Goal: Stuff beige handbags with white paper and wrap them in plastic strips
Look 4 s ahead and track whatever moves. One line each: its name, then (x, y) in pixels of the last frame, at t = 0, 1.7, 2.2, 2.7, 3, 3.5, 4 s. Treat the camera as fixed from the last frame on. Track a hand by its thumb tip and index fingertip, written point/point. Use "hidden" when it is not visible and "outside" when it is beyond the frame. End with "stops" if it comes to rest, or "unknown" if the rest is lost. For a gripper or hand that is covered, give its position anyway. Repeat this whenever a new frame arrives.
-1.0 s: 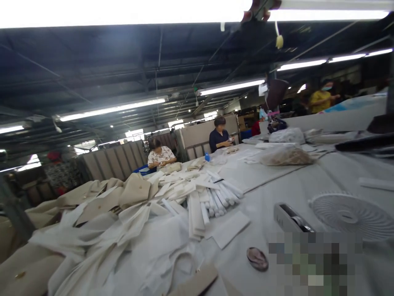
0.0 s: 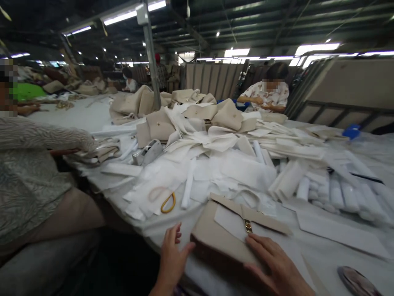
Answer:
beige handbag with gold clasp: (243, 240) (233, 222) (238, 230) (250, 245) (248, 250) (238, 246) (244, 251)
left hand: (191, 241)/(185, 225) (191, 232)/(193, 231) (201, 228)/(194, 228) (240, 270)/(249, 237) (240, 280)/(254, 254) (243, 283)/(253, 260) outside/(286, 288)

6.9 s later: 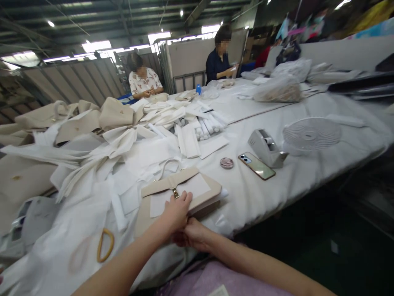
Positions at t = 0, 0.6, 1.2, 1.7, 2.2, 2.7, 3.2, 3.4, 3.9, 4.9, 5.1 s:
beige handbag with gold clasp: (175, 200) (176, 203) (177, 199) (177, 199) (180, 198) (181, 194) (181, 194) (182, 193) (182, 194) (181, 193) (180, 196)
translucent plastic strip: hidden hidden hidden hidden hidden hidden hidden hidden (185, 163) (174, 148) (176, 144)
left hand: (186, 213)/(194, 193) (182, 219)/(196, 194) (189, 209)/(197, 195) (203, 213)/(193, 193) (209, 213)/(202, 187) stops
right hand: (174, 223)/(174, 226) (225, 199)/(222, 189) (217, 200)/(212, 183) (209, 208)/(192, 195) (199, 165)/(195, 165) (183, 166)/(185, 168) (186, 164)/(183, 167) (185, 163)/(187, 168) (182, 162)/(186, 163) (173, 148)/(174, 146) (173, 145)/(176, 146)

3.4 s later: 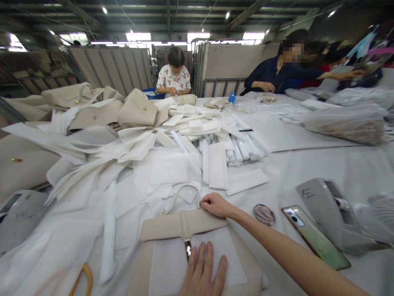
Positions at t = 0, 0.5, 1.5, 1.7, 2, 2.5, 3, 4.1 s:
beige handbag with gold clasp: (192, 255) (192, 254) (191, 255) (189, 262) (181, 273) (183, 277) (184, 278) (185, 274)
translucent plastic strip: hidden (202, 195) (194, 175) (201, 178) (214, 251) (221, 253) (224, 256) (228, 263)
left hand: outside/(225, 256) outside/(225, 256) outside/(226, 257) outside/(227, 259) outside/(227, 265) outside/(224, 267) outside/(232, 274) outside/(232, 273)
right hand: (204, 201)/(204, 207) (199, 194)/(203, 197) (193, 175)/(195, 173) (196, 179)/(200, 181) (226, 288)/(208, 281) outside/(219, 292) outside/(226, 295) (230, 240)/(231, 246)

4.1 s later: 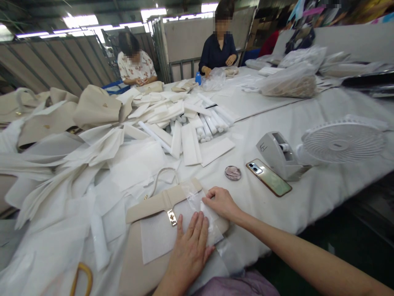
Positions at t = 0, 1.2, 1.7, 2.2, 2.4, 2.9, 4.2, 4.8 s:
beige handbag with gold clasp: (171, 233) hidden hidden (185, 198) (172, 232) (171, 244) (176, 250) (175, 245)
translucent plastic strip: (204, 214) hidden hidden (192, 195) (206, 212) (202, 210) (213, 221) (210, 222)

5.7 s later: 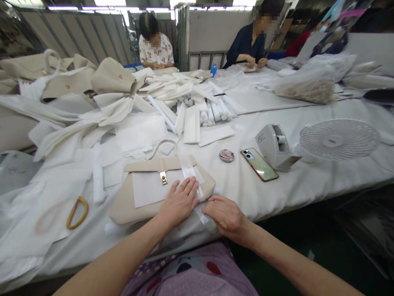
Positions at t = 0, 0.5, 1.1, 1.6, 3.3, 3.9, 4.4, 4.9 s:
translucent plastic strip: (193, 183) (189, 170) (190, 166) (190, 166) hidden hidden (194, 172) (192, 169)
piece of clear tape: hidden hidden hidden hidden hidden (304, 163) (306, 188) (207, 167)
left hand: (196, 198)/(200, 183) (196, 198)/(198, 187) (194, 194)/(197, 188) (191, 190)/(197, 183) unknown
right hand: (213, 211)/(200, 215) (197, 181)/(188, 183) (194, 177)/(193, 182) (195, 176)/(193, 180) (299, 147)/(297, 153) (311, 166)/(311, 167) (306, 180)/(307, 187) (211, 169)/(210, 172)

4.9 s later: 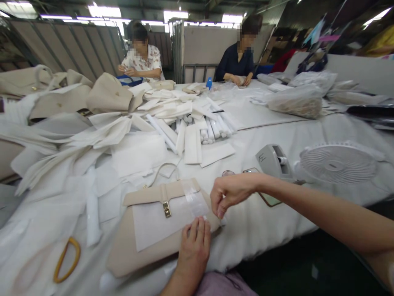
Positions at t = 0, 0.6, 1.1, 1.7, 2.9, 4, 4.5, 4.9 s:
beige handbag with gold clasp: (163, 224) (164, 225) (164, 222) (165, 214) (167, 219) (170, 217) stops
translucent plastic strip: (196, 202) (197, 211) (192, 200) (190, 207) stops
piece of clear tape: (217, 213) (194, 210) hidden hidden hidden hidden hidden hidden
left hand: (206, 236)/(208, 222) (204, 234)/(207, 222) (204, 233)/(206, 221) (154, 244)/(142, 219) unknown
right hand: (221, 217)/(220, 220) (197, 205)/(195, 204) (188, 184)/(190, 179) (187, 210)/(179, 198) (150, 242)/(141, 221) (159, 237)/(154, 217) (159, 238)/(146, 225) (159, 240)/(142, 239)

